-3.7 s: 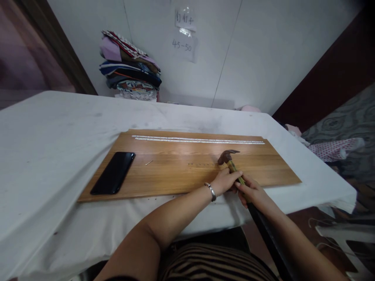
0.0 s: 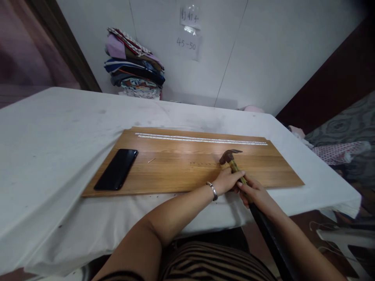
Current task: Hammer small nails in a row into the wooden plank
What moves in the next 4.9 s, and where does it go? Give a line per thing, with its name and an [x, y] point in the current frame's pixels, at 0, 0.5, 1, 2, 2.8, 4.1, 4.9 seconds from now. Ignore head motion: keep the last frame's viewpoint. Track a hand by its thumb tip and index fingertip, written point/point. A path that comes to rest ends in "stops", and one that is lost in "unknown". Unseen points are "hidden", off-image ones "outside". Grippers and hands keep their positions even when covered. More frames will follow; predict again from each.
left hand: [246, 172]/[241, 179] [245, 173]/[242, 180] [245, 173]/[242, 181] [242, 166]/[240, 178] [244, 169]/[241, 178] stops
right hand: [236, 182]/[234, 180] [237, 182]/[234, 178] [236, 182]/[234, 179] [236, 181]/[231, 172] stops

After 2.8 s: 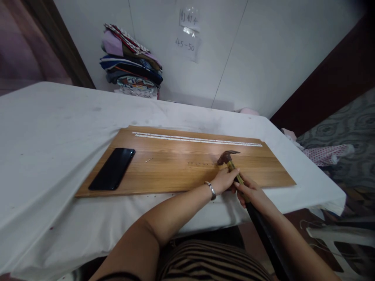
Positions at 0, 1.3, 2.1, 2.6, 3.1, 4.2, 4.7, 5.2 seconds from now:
claw hammer with yellow and black handle: [250, 206] [250, 206] [249, 206] [247, 206] [244, 203] [239, 196] [242, 198] [250, 196]
left hand: [240, 169]/[238, 178] [241, 169]/[239, 179] [241, 170]/[238, 180] [240, 169]/[236, 178] [239, 165]/[236, 174] [236, 161]/[230, 169] [235, 163]/[233, 168] [241, 161]/[242, 164]
right hand: [233, 182]/[229, 174] [234, 181]/[230, 175] [233, 181]/[229, 174] [232, 180]/[228, 172] [233, 180]/[229, 168] [239, 161]/[243, 155] [240, 160]/[242, 155] [236, 156]/[229, 151]

